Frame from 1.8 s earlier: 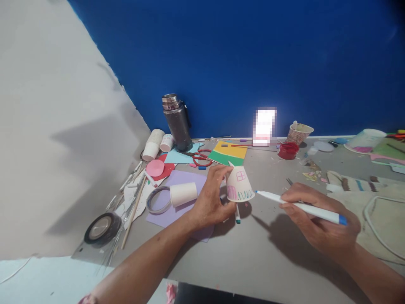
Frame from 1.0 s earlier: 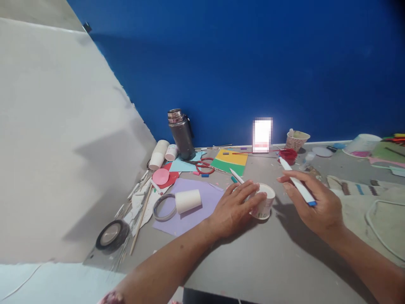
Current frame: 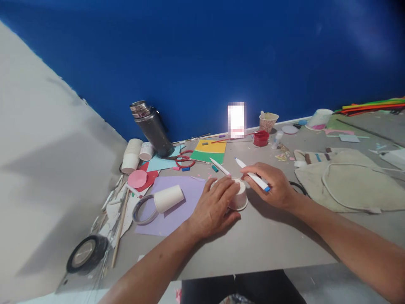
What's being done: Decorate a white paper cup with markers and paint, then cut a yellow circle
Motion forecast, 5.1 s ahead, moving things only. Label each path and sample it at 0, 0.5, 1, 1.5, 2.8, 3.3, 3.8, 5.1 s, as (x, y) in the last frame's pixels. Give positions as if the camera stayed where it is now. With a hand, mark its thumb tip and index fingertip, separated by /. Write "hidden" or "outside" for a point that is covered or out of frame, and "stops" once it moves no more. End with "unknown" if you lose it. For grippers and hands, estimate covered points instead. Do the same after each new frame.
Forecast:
white paper cup with drawings: (237, 194) (232, 182) (212, 170) (210, 170) (209, 168) (211, 170) (206, 167) (212, 175)
white marker with blue end: (252, 175) (251, 169) (246, 166) (238, 173) (238, 183) (238, 183) (238, 183) (251, 168)
left hand: (238, 212)/(242, 188) (226, 195)/(229, 169) (210, 180)/(202, 160) (207, 181)/(200, 160) (207, 177)/(198, 159) (207, 179)/(198, 159) (206, 177)/(195, 158) (210, 188)/(204, 163)
right hand: (245, 176)/(239, 174) (248, 172)/(239, 167) (247, 174)/(236, 162) (244, 181)/(229, 172) unknown

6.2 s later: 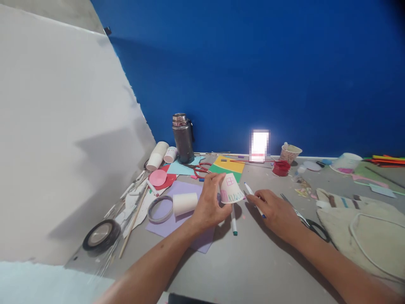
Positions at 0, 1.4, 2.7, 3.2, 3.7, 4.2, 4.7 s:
white paper cup with drawings: (231, 189) (248, 204) (233, 188) (234, 190) stops
long red paintbrush: (249, 161) (249, 161) (300, 139) (310, 143) stops
left hand: (226, 202)/(228, 177) (233, 216)/(243, 189) (230, 197)/(225, 174) stops
right hand: (267, 205)/(248, 198) (297, 146)/(296, 150) (296, 138)/(293, 139) (298, 145)/(295, 154) (300, 146)/(298, 154) (293, 150)/(297, 149) (292, 147)/(296, 145)

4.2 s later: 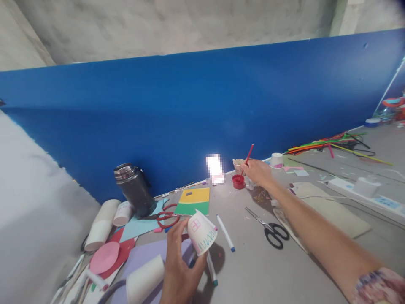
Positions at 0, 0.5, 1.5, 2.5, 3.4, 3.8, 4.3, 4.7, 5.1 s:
long red paintbrush: (247, 160) (247, 159) (228, 204) (217, 226) (217, 226) (218, 225) (215, 230) (216, 229) (220, 223)
left hand: (198, 244)/(187, 220) (199, 244)/(187, 220) (198, 245)/(183, 218) (210, 255)/(192, 222) (211, 256)/(194, 222) (212, 256)/(194, 222) (212, 256)/(194, 222) (213, 257)/(195, 223) (215, 259)/(198, 224)
right hand: (240, 166)/(243, 164) (239, 164)/(241, 162) (240, 183)/(240, 187) (233, 207)/(231, 211) (232, 207)/(230, 211) (233, 206)/(231, 210) (233, 206)/(233, 210) (232, 205)/(234, 211) (231, 201)/(235, 208)

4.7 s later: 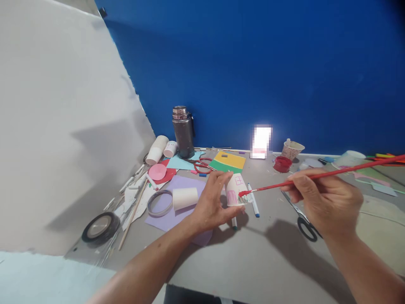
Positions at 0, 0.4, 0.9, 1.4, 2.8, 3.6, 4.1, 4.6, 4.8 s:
long red paintbrush: (328, 174) (327, 171) (327, 171) (327, 169) (315, 167) (319, 165) (311, 166) (317, 165) (316, 165)
left hand: (242, 208)/(236, 175) (243, 210)/(238, 177) (244, 210)/(238, 177) (245, 210)/(237, 176) (246, 211)/(236, 175) (246, 212)/(237, 177) stops
right hand: (294, 173)/(290, 180) (291, 170)/(290, 179) (289, 171)/(284, 180) (294, 169)/(287, 177) (295, 165)/(290, 174) (295, 164)/(291, 174) (292, 165)/(287, 175) stops

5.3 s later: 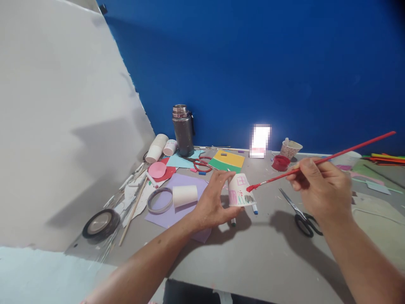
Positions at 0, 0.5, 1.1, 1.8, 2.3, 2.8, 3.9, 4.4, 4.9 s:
long red paintbrush: (321, 160) (331, 164) (329, 164) (331, 163) (329, 164) (329, 166) (330, 161) (332, 163) (335, 165)
right hand: (299, 158)/(294, 170) (305, 165)/(296, 171) (300, 167)/(292, 173) (303, 165)/(294, 172) (300, 167)/(291, 175) (298, 171)/(290, 179) (302, 164)/(293, 171) (307, 163)/(298, 171) (305, 166)/(297, 174)

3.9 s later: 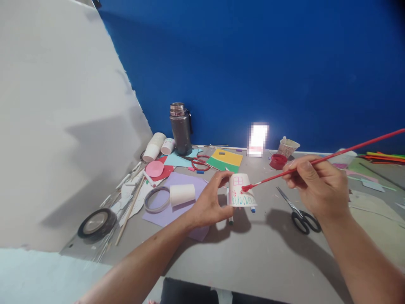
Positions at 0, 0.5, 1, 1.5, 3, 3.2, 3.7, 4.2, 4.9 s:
long red paintbrush: (324, 159) (325, 161) (329, 163) (326, 168) (322, 166) (324, 166) (326, 163) (330, 161) (332, 158)
right hand: (296, 162)/(288, 170) (302, 161)/(292, 169) (299, 164)/(292, 172) (293, 165)/(293, 176) (289, 169)/(283, 177) (295, 166)/(287, 175) (292, 166)/(285, 174) (304, 160)/(294, 170) (307, 159)/(296, 169)

